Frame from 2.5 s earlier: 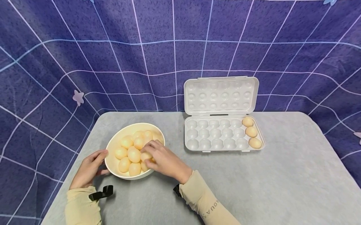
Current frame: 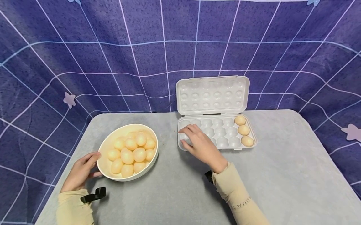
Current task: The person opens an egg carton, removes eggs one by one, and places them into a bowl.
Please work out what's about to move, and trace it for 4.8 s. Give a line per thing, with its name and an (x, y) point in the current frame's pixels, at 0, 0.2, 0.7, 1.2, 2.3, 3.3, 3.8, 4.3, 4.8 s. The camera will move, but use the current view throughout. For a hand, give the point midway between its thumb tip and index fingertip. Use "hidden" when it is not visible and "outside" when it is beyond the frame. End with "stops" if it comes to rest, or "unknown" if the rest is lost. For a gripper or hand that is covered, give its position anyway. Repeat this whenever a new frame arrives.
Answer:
tan egg: (244, 130) (244, 130) (244, 130) hidden (241, 130) (242, 129) (242, 129) (242, 126) (235, 125)
right hand: (176, 136) (184, 136) (202, 130) (217, 125) (233, 127) (238, 128) (237, 128) (236, 126) (228, 124)

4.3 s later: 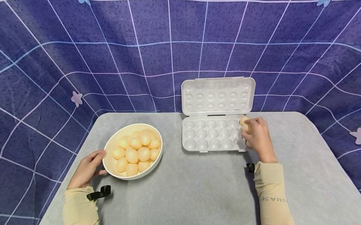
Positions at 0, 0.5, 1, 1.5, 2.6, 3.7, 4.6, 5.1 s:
tan egg: (247, 128) (241, 126) (223, 125) (200, 127) (161, 133) (144, 145) (148, 146) (154, 148)
right hand: (241, 127) (234, 126) (215, 126) (193, 128) (153, 134) (137, 145) (138, 147) (144, 142)

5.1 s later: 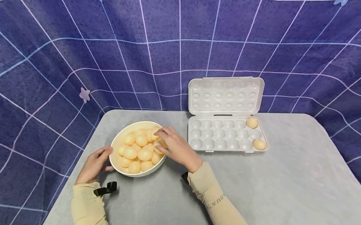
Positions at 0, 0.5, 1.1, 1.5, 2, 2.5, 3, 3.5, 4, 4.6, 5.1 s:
tan egg: (259, 144) (259, 144) (259, 144) (259, 144) (259, 144) (259, 144) (259, 143) (258, 143) (259, 142) (259, 140) (256, 135)
right hand: (151, 140) (171, 135) (197, 137) (211, 135) (224, 133) (236, 133) (248, 138) (252, 141) (252, 142) (252, 138) (247, 134)

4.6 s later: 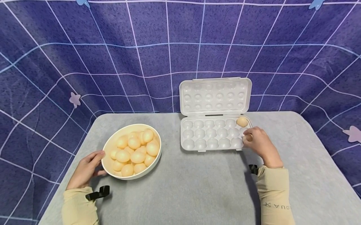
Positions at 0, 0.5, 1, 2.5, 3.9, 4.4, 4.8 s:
tan egg: (248, 137) (245, 133) (235, 132) (181, 129) (141, 140) (140, 144) (140, 144)
right hand: (242, 136) (237, 133) (228, 132) (175, 132) (134, 140) (133, 144) (133, 144)

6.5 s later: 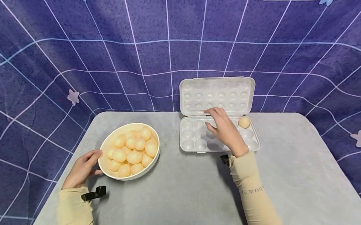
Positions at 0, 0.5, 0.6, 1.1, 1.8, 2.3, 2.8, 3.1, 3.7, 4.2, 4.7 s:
tan egg: (244, 122) hidden hidden hidden (244, 122) (243, 122) (244, 122) (244, 122) (244, 122) (244, 119) (236, 114)
right hand: (202, 117) (220, 114) (223, 113) (233, 115) (238, 120) (239, 121) (241, 122) (241, 123) (240, 123) (241, 118) (232, 114)

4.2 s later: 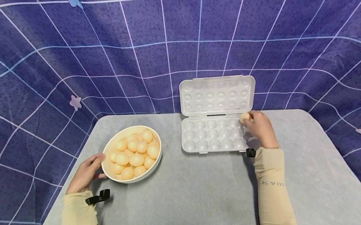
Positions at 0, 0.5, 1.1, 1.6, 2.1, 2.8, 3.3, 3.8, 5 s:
tan egg: (245, 117) (236, 113) (217, 116) (198, 121) (173, 130) (148, 154) (144, 162) (143, 164) hidden
right hand: (242, 117) (232, 113) (214, 117) (195, 122) (170, 132) (144, 154) (138, 163) (138, 164) unknown

